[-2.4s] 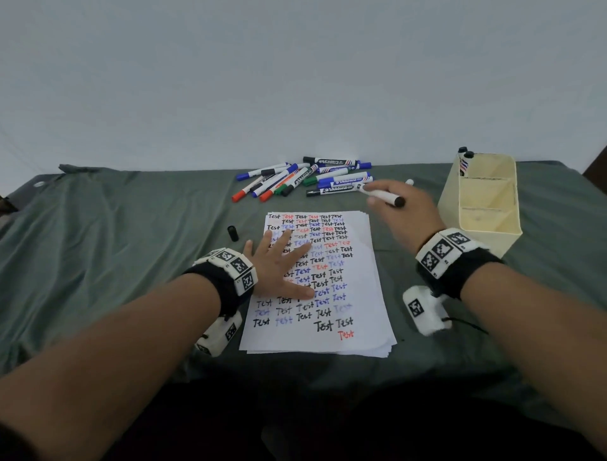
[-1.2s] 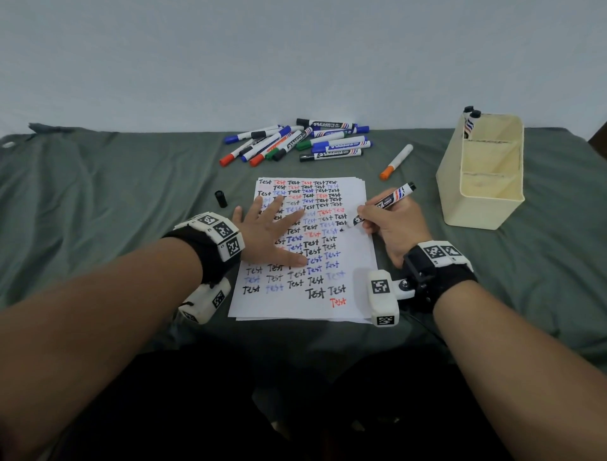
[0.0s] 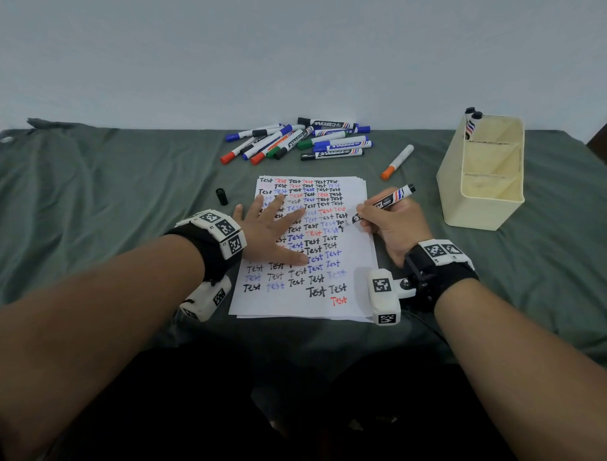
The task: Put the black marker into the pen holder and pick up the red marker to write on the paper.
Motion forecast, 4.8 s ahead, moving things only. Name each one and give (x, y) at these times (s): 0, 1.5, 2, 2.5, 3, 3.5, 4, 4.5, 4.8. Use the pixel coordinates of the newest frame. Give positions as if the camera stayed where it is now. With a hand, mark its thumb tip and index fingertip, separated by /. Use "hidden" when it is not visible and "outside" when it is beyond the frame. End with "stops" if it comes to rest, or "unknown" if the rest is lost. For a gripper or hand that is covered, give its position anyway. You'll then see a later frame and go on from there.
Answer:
black marker: (381, 204) (392, 203) (394, 202) (391, 199) (380, 197) (377, 198) (374, 202) (369, 203) (376, 197)
black marker cap: (222, 197) (222, 197) (222, 197) (222, 197) (266, 193) (315, 190) (338, 194) (331, 197) (341, 188)
left hand: (309, 261)/(303, 210) (308, 261)/(303, 210) (308, 261)/(302, 211) (297, 230)/(292, 199) (236, 195)/(240, 194) (308, 190)/(312, 189) (330, 193)/(333, 194) (324, 197)/(328, 197) (323, 211)/(297, 185)
right hand: (359, 208)/(368, 208) (372, 206)/(381, 204) (372, 208)/(382, 205) (371, 200)/(378, 198) (370, 199)/(377, 191) (368, 201)/(375, 194) (365, 204)/(371, 198) (359, 206)/(363, 199) (371, 203)/(378, 197)

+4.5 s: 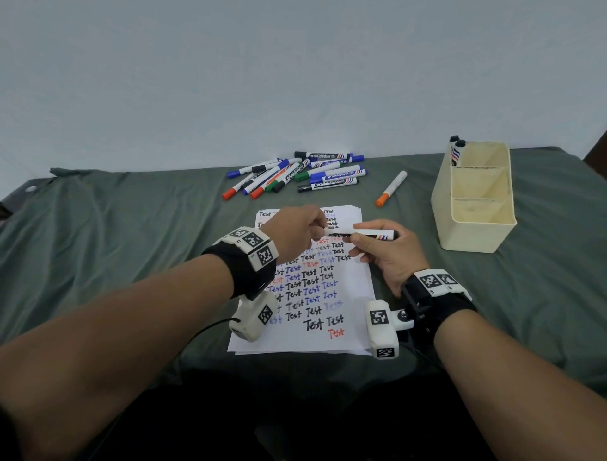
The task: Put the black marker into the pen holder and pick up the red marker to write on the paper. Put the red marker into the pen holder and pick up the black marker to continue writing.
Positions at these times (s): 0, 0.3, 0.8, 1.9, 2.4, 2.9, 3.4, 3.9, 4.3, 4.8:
black marker: (361, 233) (368, 227) (370, 222) (463, 151) stops
black marker cap: (322, 231) (330, 222) (332, 223) hidden hidden hidden hidden hidden hidden hidden
red marker: (239, 185) (239, 185) (239, 185) (239, 185) (239, 185) (239, 185) (239, 185) (240, 183) (249, 184) (334, 216)
left hand: (318, 229)/(322, 229) (319, 242)/(293, 217) (291, 255)/(272, 226) (297, 256)/(273, 227) (297, 257)/(274, 227) (300, 249)/(274, 226) (249, 192)/(239, 190) (227, 192)/(224, 188) (234, 191)/(244, 185) (322, 217)/(317, 221)
right hand: (352, 236)/(357, 229) (364, 232)/(370, 226) (367, 226)/(379, 210) (471, 155)/(471, 147) (345, 227)/(354, 196) (339, 249)/(346, 219) (336, 248)/(345, 219) (336, 247)/(345, 219) (335, 230)/(346, 185) (343, 223)/(352, 226)

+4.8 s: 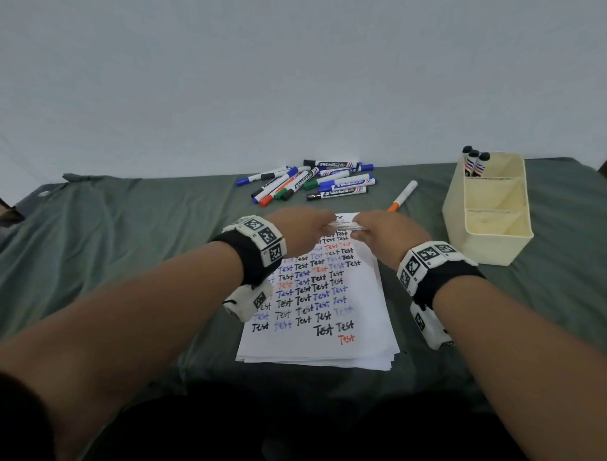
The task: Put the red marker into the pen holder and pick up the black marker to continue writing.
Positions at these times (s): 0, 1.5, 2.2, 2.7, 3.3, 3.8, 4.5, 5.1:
red marker: (345, 225) (352, 200) (396, 237) (379, 252) (378, 254) (382, 252) (387, 251) (393, 252)
left hand: (332, 227)/(326, 230) (314, 287)/(310, 234) (316, 294)/(313, 241) stops
right hand: (353, 232)/(362, 236) (361, 225)/(341, 199) (373, 233)/(386, 227) (360, 250)/(370, 246) (360, 250)/(369, 248) (362, 251)/(372, 248) (367, 250)/(377, 247) (370, 245)/(381, 242)

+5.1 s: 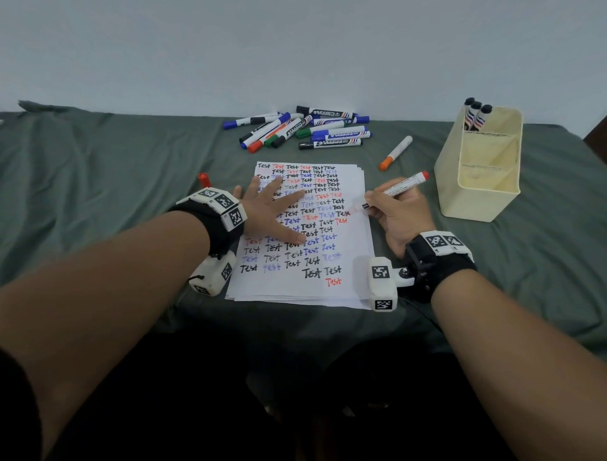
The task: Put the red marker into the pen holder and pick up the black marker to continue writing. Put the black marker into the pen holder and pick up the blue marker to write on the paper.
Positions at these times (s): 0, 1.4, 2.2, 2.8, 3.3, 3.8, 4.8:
red marker: (395, 190) (376, 191) (374, 191) (398, 166) (529, 54) (480, 102) (481, 105)
red marker cap: (204, 180) (323, 179) (337, 185) (367, 158) (489, 87) hidden hidden
left hand: (306, 240)/(303, 191) (318, 180)/(322, 180) (322, 196)/(311, 171) (298, 215)/(285, 180) (298, 215)/(284, 179) (298, 216)/(283, 180) (270, 150)/(258, 135)
right hand: (364, 194)/(375, 192) (368, 189)/(365, 182) (371, 189)/(367, 183) (391, 166)/(393, 154) (531, 46)/(565, 16) (470, 100)/(497, 80) (330, 206)/(338, 176)

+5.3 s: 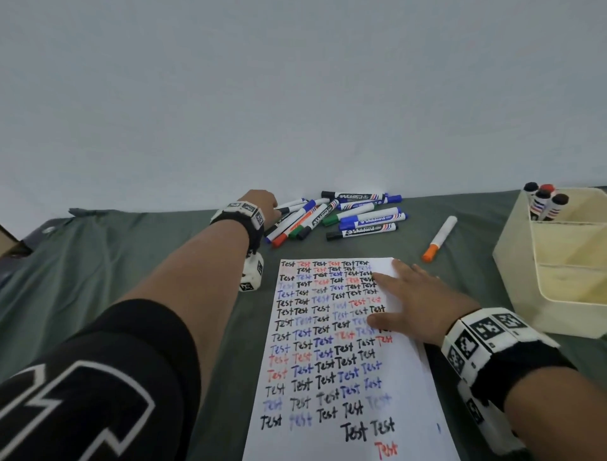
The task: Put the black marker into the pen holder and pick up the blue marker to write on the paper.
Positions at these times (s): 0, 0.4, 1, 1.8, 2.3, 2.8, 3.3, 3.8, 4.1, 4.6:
black marker: (293, 207) (278, 210) (359, 271) (365, 274) (366, 274) (374, 260) (407, 264) (442, 315) (439, 320) (438, 322)
black marker cap: (283, 210) (262, 211) (326, 274) (294, 282) (242, 287) (237, 290) stops
left hand: (278, 211)/(273, 213) (254, 211)/(252, 216) (325, 280)/(328, 270) (309, 282)/(308, 266) (238, 289)/(249, 281) (320, 361)/(314, 296) (326, 377)/(319, 304) stops
right hand: (365, 316)/(372, 269) (365, 314)/(374, 267) (378, 272)/(372, 259) (375, 284)/(373, 277) (375, 283)/(378, 281) (378, 274)/(365, 241) (394, 292)/(389, 249) (409, 315)/(418, 316) (404, 324)/(424, 326) (402, 327)/(422, 328)

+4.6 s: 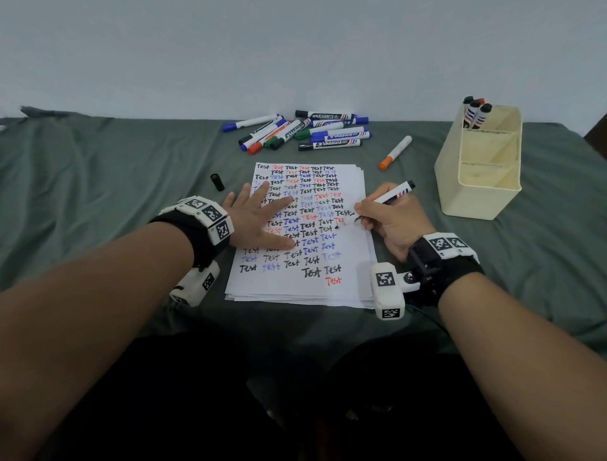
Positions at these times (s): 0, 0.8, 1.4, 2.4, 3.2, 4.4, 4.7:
black marker: (382, 200) (382, 200) (383, 200) (388, 200) (394, 192) (367, 191) (366, 190)
black marker cap: (217, 182) (217, 182) (217, 182) (217, 182) (217, 182) (318, 184) (328, 182)
left hand: (295, 244)/(290, 199) (296, 244)/(291, 199) (294, 244)/(289, 198) (297, 245)/(291, 199) (295, 238)/(289, 196) (316, 172)/(317, 182) (321, 169)/(323, 179)
right hand: (355, 207)/(370, 205) (355, 204)/(370, 205) (359, 207)/(374, 204) (365, 203)/(379, 201) (372, 189)/(384, 191) (366, 193)/(366, 188) (367, 193)/(366, 186)

